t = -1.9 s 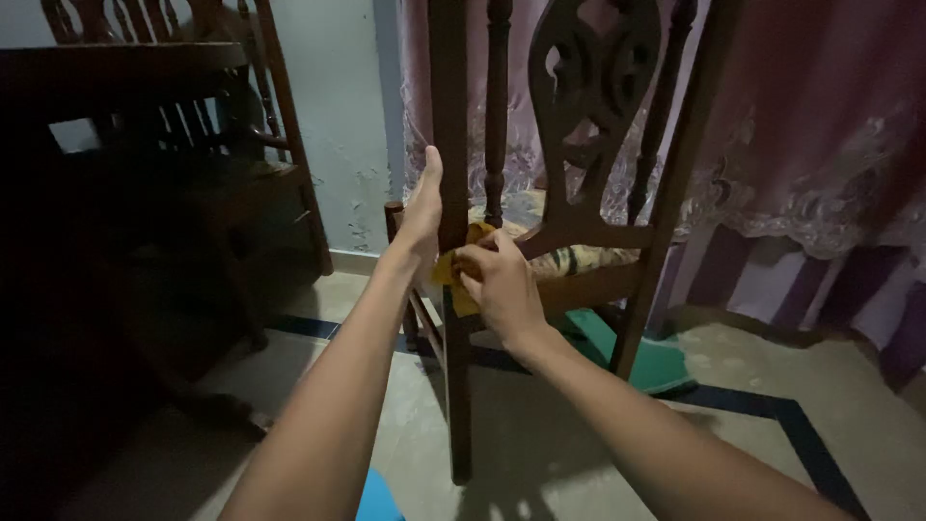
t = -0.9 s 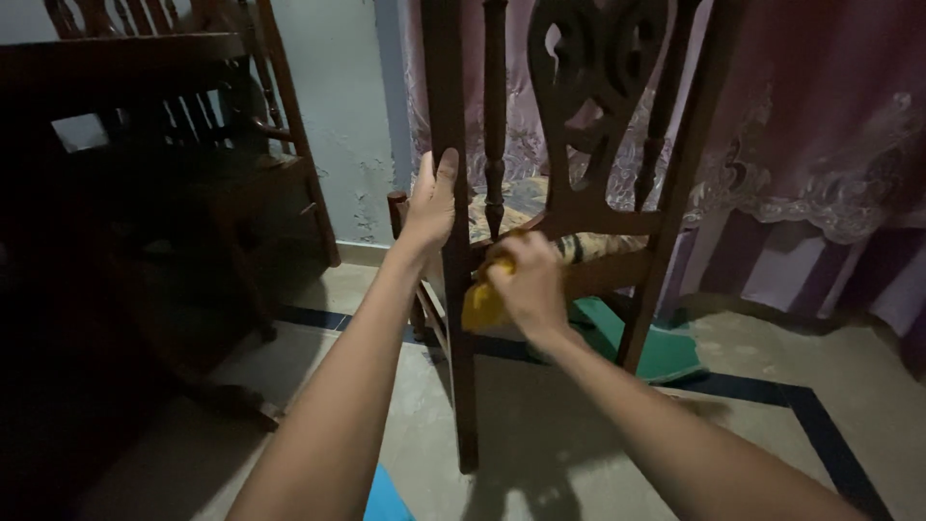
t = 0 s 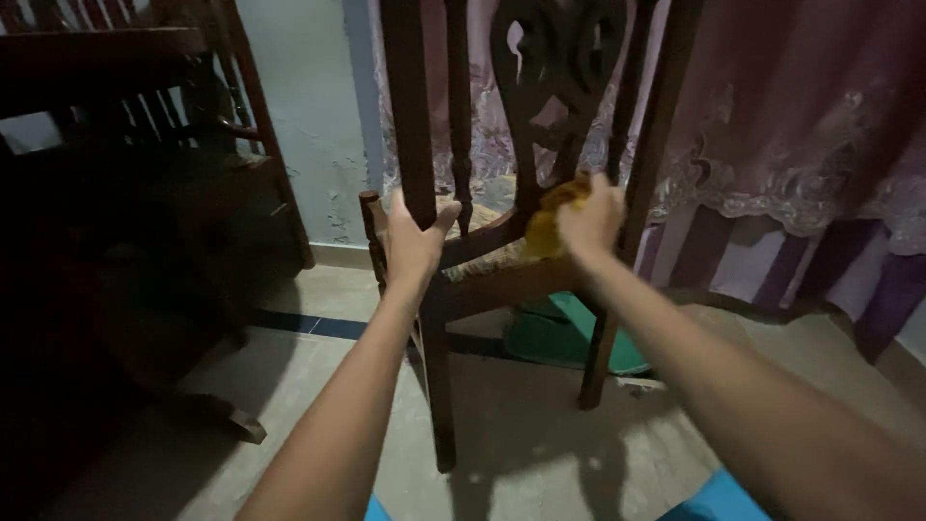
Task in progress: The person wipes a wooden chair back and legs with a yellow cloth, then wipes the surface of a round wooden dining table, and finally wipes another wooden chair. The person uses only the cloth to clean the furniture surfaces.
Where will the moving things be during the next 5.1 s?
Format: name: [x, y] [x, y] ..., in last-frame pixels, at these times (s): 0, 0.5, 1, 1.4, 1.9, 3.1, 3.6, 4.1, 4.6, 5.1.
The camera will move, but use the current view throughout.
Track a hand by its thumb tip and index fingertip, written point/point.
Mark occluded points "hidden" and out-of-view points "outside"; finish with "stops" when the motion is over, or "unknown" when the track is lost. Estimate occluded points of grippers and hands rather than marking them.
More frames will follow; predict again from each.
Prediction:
yellow cloth: [550, 219] [502, 252] [513, 261] [517, 251] [500, 267] [573, 269] [631, 270] [609, 274] [633, 260] [675, 157]
carved wooden chair with floral seat: [535, 205] [546, 208] [544, 202] [543, 195] [544, 205] [526, 215] [523, 217] [527, 217] [524, 218] [513, 207]
left hand: [459, 205]/[419, 193] [447, 234]/[390, 182] [445, 240]/[396, 184] [445, 232]/[405, 167] [431, 224]/[389, 165] [556, 220]/[480, 198] [541, 221]/[480, 200] [560, 226]/[477, 198] [558, 217]/[528, 158] [635, 148]/[633, 82]
right hand: [571, 209]/[586, 181] [505, 243]/[503, 215] [514, 242]/[494, 207] [495, 243]/[489, 219] [487, 252]/[488, 245] [582, 261]/[585, 225] [648, 276]/[635, 244] [627, 277]/[614, 241] [654, 273]/[650, 234] [707, 177]/[708, 127]

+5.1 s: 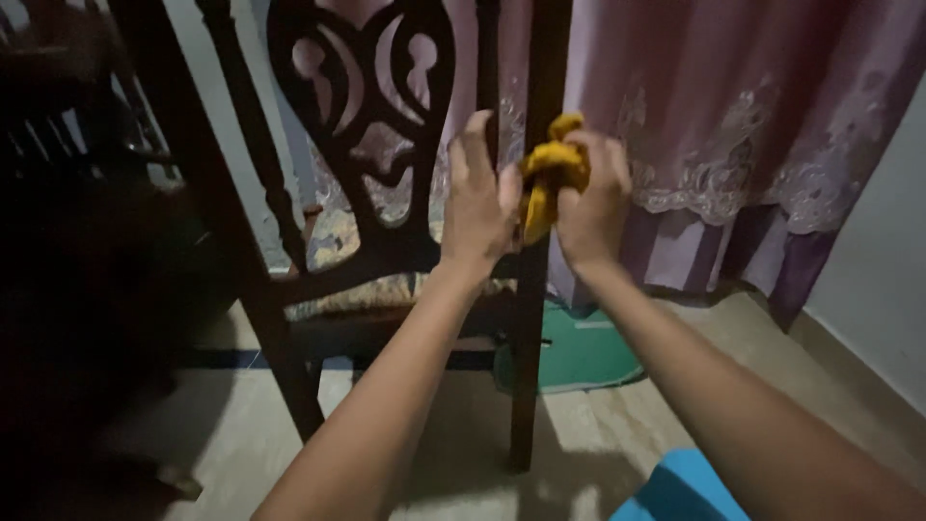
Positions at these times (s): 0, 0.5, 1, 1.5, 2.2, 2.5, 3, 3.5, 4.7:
yellow cloth: [550, 171] [552, 193] [530, 130] outside outside outside outside outside outside
carved wooden chair with floral seat: [394, 240] [395, 239] [373, 249] [377, 258] [414, 239] [428, 248] [450, 230] [461, 221] [412, 195]
left hand: [506, 167]/[483, 107] [486, 174]/[463, 104] [476, 158]/[444, 91] [473, 102]/[442, 38] outside outside outside outside [448, 46]/outside
right hand: [583, 186]/[572, 140] [573, 196]/[574, 155] [549, 139]/[549, 71] outside outside outside outside outside outside

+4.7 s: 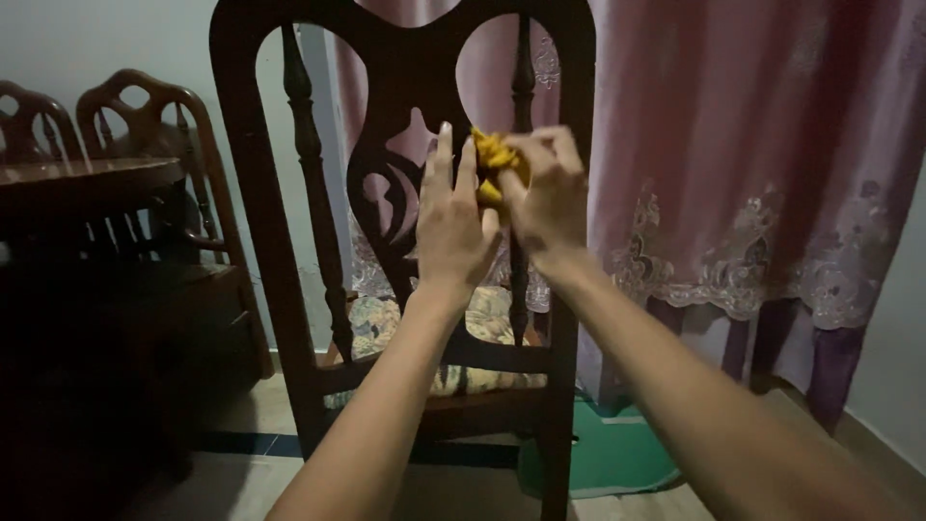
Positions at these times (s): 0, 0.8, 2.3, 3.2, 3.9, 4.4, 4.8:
yellow cloth: [496, 159] [506, 233] [511, 109] [504, 344] [439, 210] [405, 169] [401, 169]
carved wooden chair with floral seat: [437, 333] [425, 332] [434, 345] [426, 341] [461, 354] [450, 355] [436, 369]
left hand: [479, 211]/[464, 138] [475, 213]/[457, 140] [489, 223]/[470, 165] [476, 226]/[458, 162] [426, 238]/[420, 189] [410, 202]/[377, 169] [388, 206]/[350, 177]
right hand: [505, 175]/[505, 150] [525, 237]/[522, 210] [519, 86]/[521, 58] [522, 359]/[531, 358] [465, 220]/[448, 177] [429, 173]/[428, 159] [427, 169]/[411, 152]

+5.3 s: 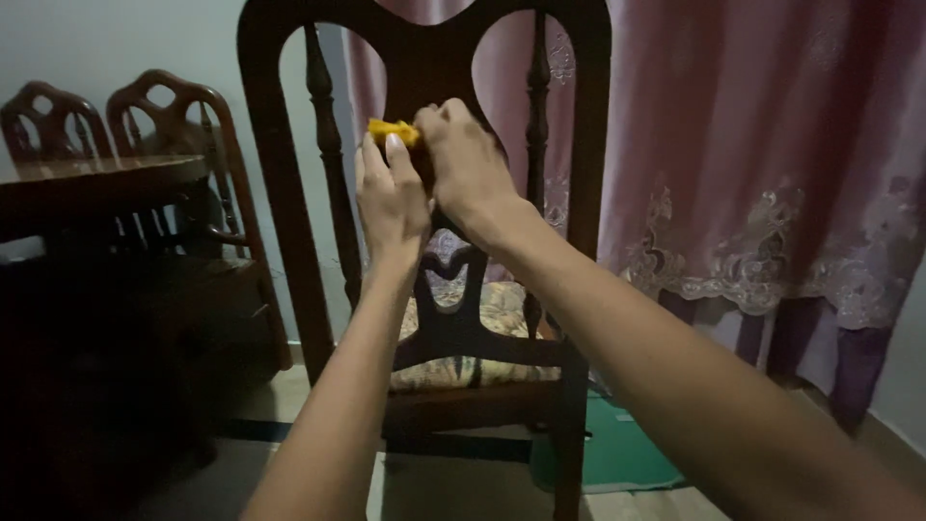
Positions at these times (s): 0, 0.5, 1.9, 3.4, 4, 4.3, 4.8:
yellow cloth: [396, 136] [407, 141] [441, 133] [422, 196] [419, 205] [418, 203] [435, 258]
carved wooden chair with floral seat: [450, 324] [444, 324] [457, 324] [473, 321] [464, 320] [460, 316] [449, 312]
left hand: [391, 138]/[386, 132] [380, 132]/[386, 131] [388, 157]/[376, 128] [405, 202]/[397, 152] [402, 210]/[390, 186] [402, 226]/[404, 220] [391, 209]/[402, 225]
right hand: [431, 158]/[428, 135] [432, 137]/[420, 127] [464, 149]/[450, 122] [436, 226]/[431, 195] [443, 208]/[434, 197] [448, 207]/[434, 195] [452, 255]/[432, 256]

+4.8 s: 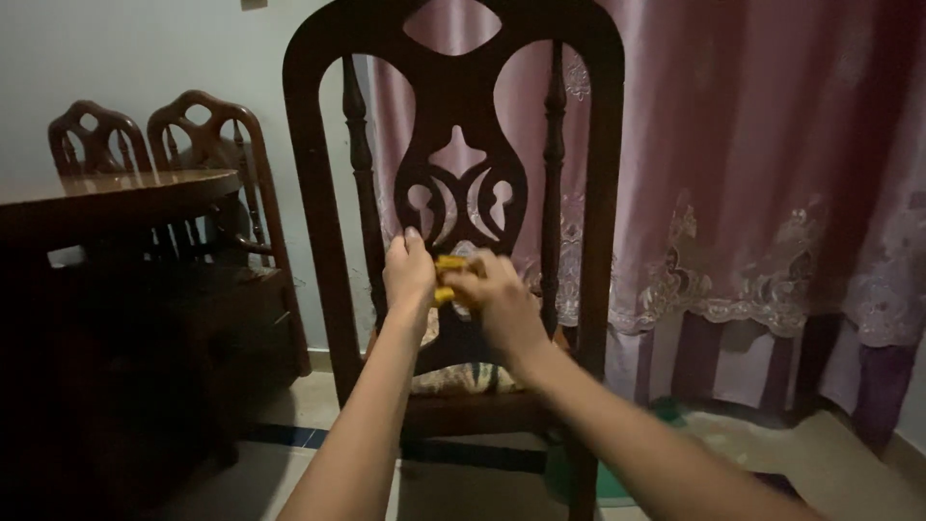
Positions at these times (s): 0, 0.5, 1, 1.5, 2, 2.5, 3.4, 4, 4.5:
yellow cloth: [451, 278] [454, 223] [477, 265] [469, 272] [472, 278] [473, 269] [476, 287] [488, 284] [484, 280]
carved wooden chair with floral seat: [464, 330] [470, 332] [485, 338] [483, 338] [483, 344] [490, 346] [479, 347] [491, 339] [488, 336]
left hand: [411, 229]/[422, 244] [413, 233]/[417, 240] [429, 235]/[434, 250] [429, 231]/[436, 237] [429, 240]/[437, 247] [438, 238]/[443, 241] [453, 275]/[444, 276] [466, 274]/[463, 291] [464, 275]/[461, 273]
right hand: [468, 275]/[449, 275] [489, 236]/[472, 206] [481, 260]/[485, 250] [504, 273]/[481, 254] [491, 272]/[486, 261] [483, 272]/[489, 265] [476, 314]/[471, 310] [488, 318]/[482, 308] [493, 314]/[489, 306]

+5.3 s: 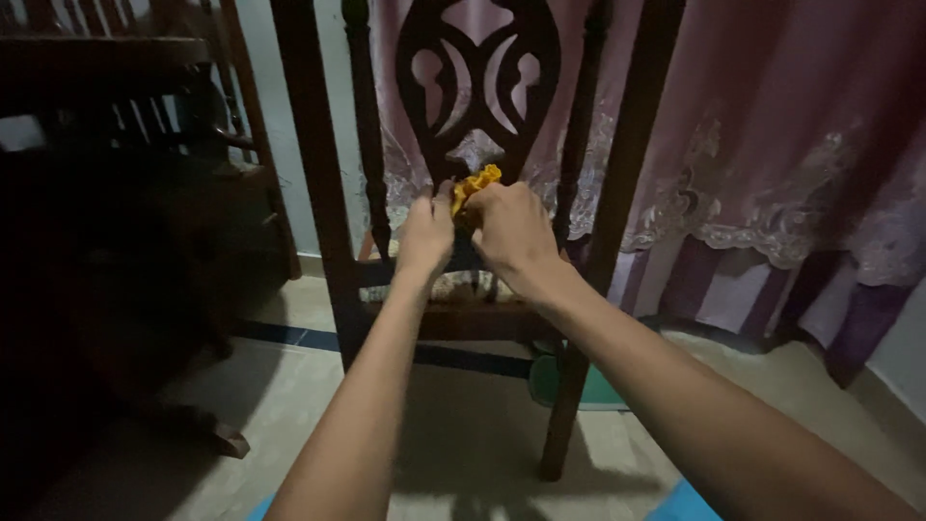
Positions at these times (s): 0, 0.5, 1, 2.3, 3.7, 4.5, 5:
yellow cloth: [475, 187] [474, 173] [472, 172] outside outside [630, 117] [609, 186]
carved wooden chair with floral seat: [472, 246] [472, 237] [483, 250] [478, 257] [455, 236] stops
left hand: [447, 184]/[440, 189] [445, 175]/[440, 178] [450, 201]/[460, 202] [445, 213]/[439, 211] [434, 52]/outside [434, 48]/outside [431, 47]/outside
right hand: [482, 230]/[471, 206] [480, 196]/[476, 201] [471, 204]/[473, 196] [473, 33]/[448, 28] outside [626, 138]/[629, 100] [604, 209]/[599, 183]

